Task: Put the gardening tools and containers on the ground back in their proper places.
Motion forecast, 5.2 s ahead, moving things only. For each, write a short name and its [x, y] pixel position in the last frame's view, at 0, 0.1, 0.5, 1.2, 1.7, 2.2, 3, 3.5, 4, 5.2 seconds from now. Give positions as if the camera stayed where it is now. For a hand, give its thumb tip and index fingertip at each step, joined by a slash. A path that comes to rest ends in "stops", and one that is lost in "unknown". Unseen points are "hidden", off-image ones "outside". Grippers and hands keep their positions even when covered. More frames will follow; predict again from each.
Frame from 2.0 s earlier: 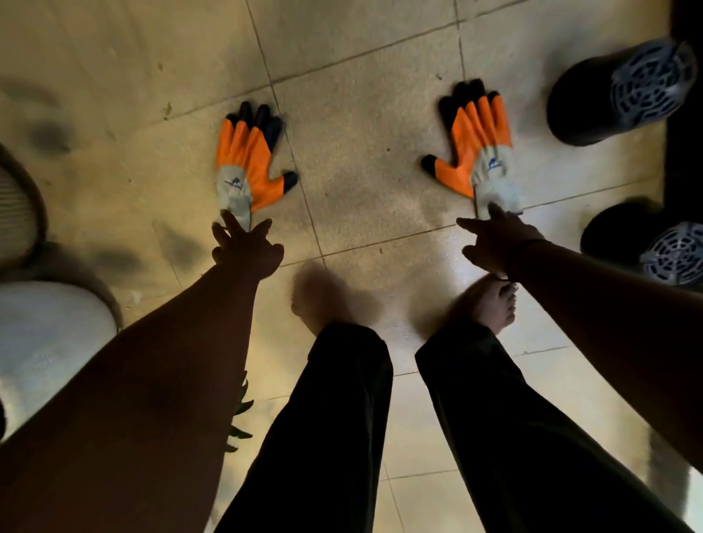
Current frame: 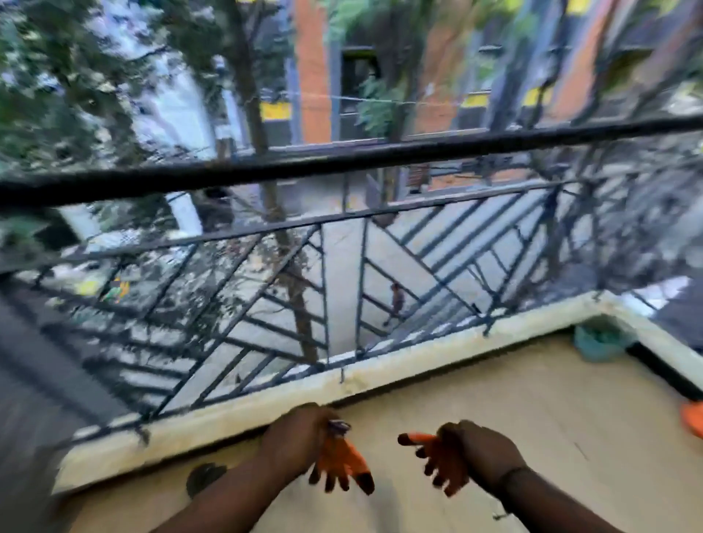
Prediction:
orange and grey gardening glove: hidden [384, 451] [590, 443] [671, 341] [685, 284] [676, 254] [627, 305] [608, 326] [602, 325] [621, 316]
orange and grey gardening glove: hidden [489, 463] [679, 481] outside outside outside [679, 279] [641, 297] stops

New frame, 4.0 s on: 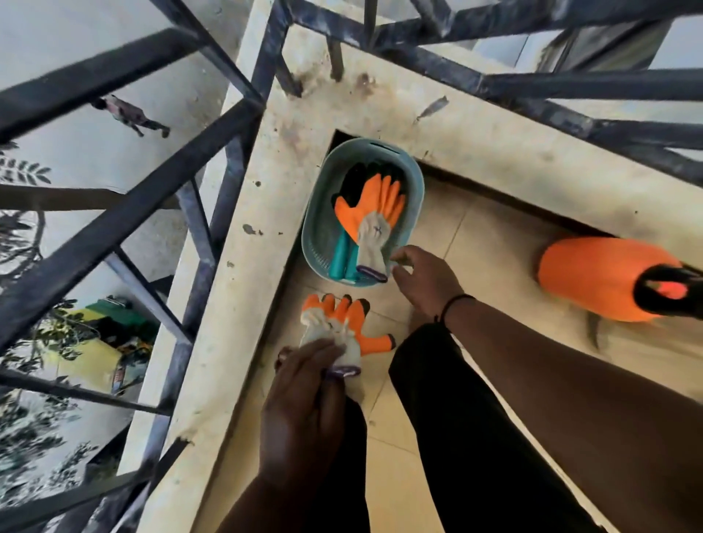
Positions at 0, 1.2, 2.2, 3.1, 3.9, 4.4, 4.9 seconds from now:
orange and grey gardening glove: [335, 331] [361, 221] stops
left hand: [386, 345]/[359, 322] [345, 439]/[337, 409] outside unknown
right hand: [393, 266]/[391, 256] [399, 358]/[398, 324] outside outside outside outside outside

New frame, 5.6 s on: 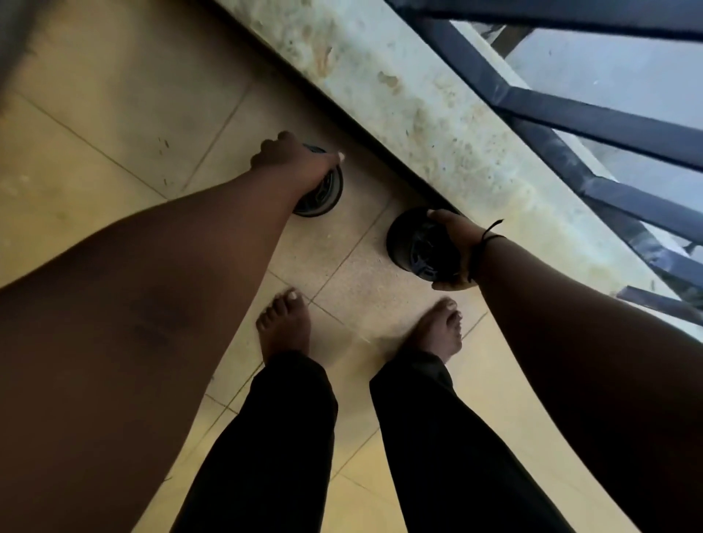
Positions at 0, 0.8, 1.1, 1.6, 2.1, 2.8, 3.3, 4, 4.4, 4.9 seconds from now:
small black plastic pot: [315, 185] [316, 372] hidden hidden hidden hidden outside outside outside outside
small black plastic pot: [423, 244] [450, 397] hidden hidden hidden hidden outside outside outside outside
left hand: [342, 144]/[284, 136] [371, 492]/[221, 316] unknown
right hand: [421, 213]/[432, 243] [493, 497]/[507, 356] unknown

